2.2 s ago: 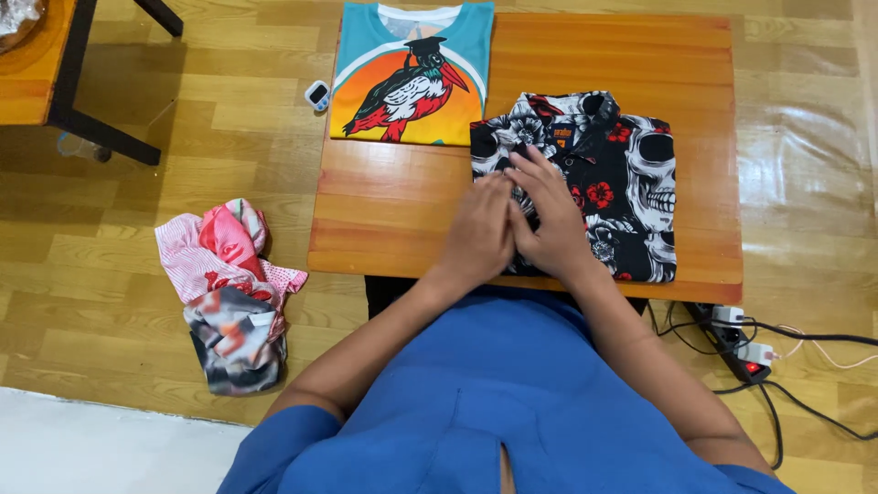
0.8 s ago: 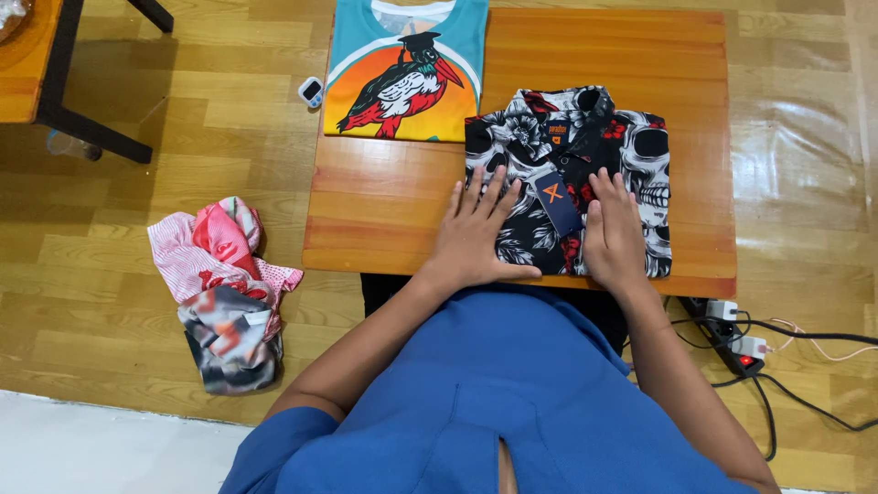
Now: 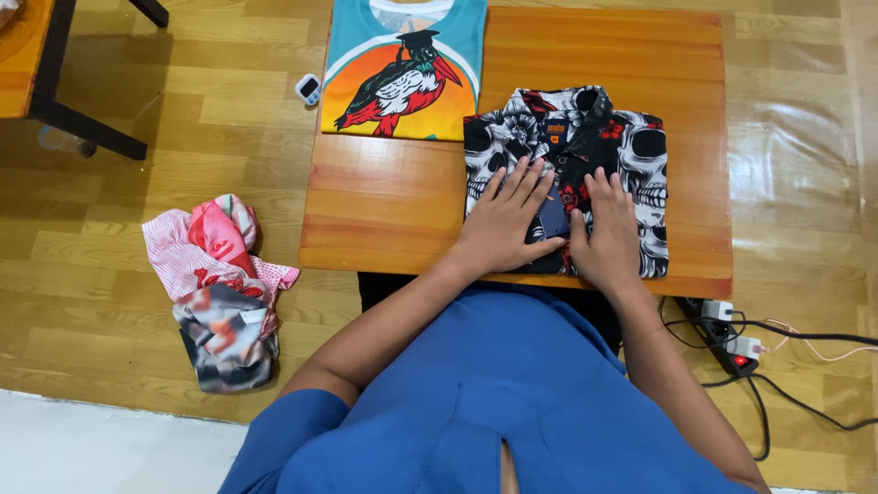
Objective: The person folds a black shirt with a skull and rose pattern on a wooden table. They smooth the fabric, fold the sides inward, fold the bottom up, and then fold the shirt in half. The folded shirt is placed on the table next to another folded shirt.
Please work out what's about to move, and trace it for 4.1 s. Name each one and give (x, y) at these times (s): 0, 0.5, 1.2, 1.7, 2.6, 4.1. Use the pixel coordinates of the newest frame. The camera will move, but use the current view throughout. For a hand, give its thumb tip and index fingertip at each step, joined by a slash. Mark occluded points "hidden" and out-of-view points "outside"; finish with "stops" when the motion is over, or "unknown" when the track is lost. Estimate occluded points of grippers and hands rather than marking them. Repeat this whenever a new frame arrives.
left hand: (564, 245)/(555, 172) (603, 237)/(631, 180) (614, 253)/(622, 187) (615, 259)/(621, 186) (614, 269)/(621, 188) (652, 176)/(658, 174)
right hand: (575, 213)/(586, 176) (627, 202)/(626, 182) (627, 202)/(653, 175) (639, 200)/(658, 171) (639, 199)/(662, 172) (663, 195)/(664, 195)

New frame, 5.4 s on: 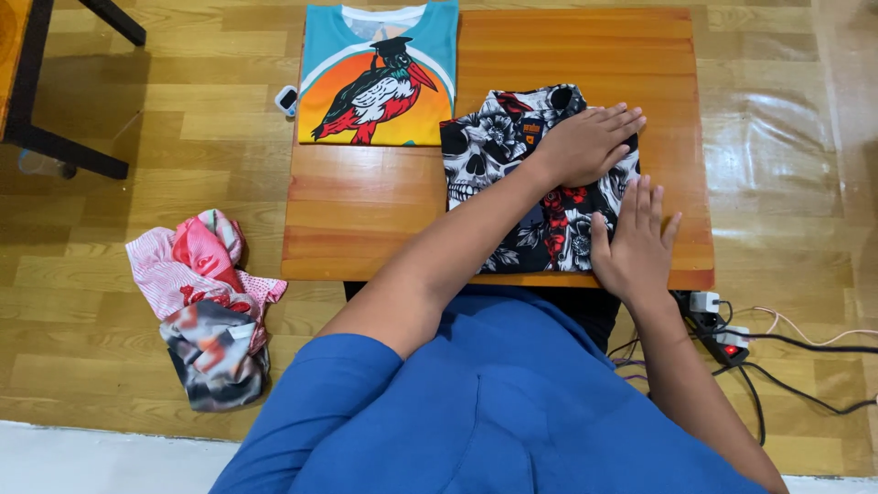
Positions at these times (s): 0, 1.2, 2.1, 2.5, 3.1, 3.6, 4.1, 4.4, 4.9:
black skull and rose patterned shirt: (540, 185) (540, 185) (550, 192) (548, 201) (522, 195) (396, 47) (375, 56) (376, 69) (364, 60)
left hand: (628, 148)/(643, 123) (456, 182)/(435, 168) (474, 197)/(467, 193) (486, 167)/(485, 174) (441, 148)/(447, 145) outside/(292, 1) (283, 10)/(297, 17) (285, 25)/(292, 42) (281, 66)/(275, 37)
right hand: (593, 214)/(630, 184) (629, 203)/(652, 190) (614, 199)/(614, 188) (617, 184)/(612, 185) (593, 179)/(587, 176) (491, 4)/(487, 6) (442, 17)/(433, 13) (453, 45)/(443, 43) (441, 71)/(457, 31)

